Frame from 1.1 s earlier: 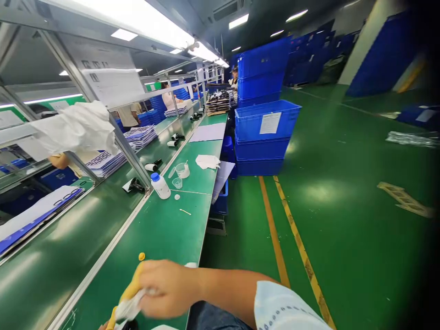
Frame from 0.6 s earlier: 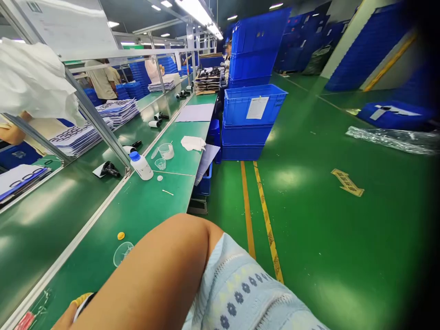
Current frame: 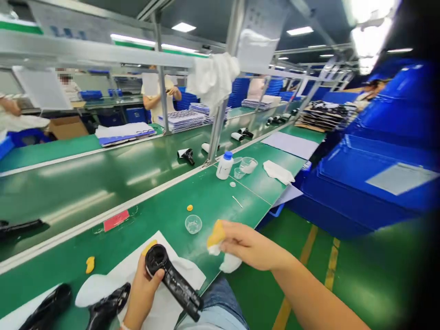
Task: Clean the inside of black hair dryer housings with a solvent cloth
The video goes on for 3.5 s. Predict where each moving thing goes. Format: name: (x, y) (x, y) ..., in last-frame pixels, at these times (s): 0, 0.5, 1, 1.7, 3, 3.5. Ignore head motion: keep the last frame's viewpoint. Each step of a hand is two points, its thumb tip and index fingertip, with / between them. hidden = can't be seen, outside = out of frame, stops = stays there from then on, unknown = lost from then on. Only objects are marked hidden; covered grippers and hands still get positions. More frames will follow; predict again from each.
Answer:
black hair dryer housing: (170, 277) (179, 273) (178, 272) (165, 271) (179, 275) (178, 273)
white solvent cloth: (225, 258) (203, 227) (191, 225) (167, 266) (205, 260) (206, 255)
left hand: (161, 264)/(154, 245) (176, 276)/(166, 252) stops
right hand: (219, 243)/(208, 250) (207, 222)/(204, 219) (200, 223)/(196, 226) (165, 265)/(168, 269) (202, 253)/(201, 256) (199, 242)/(199, 243)

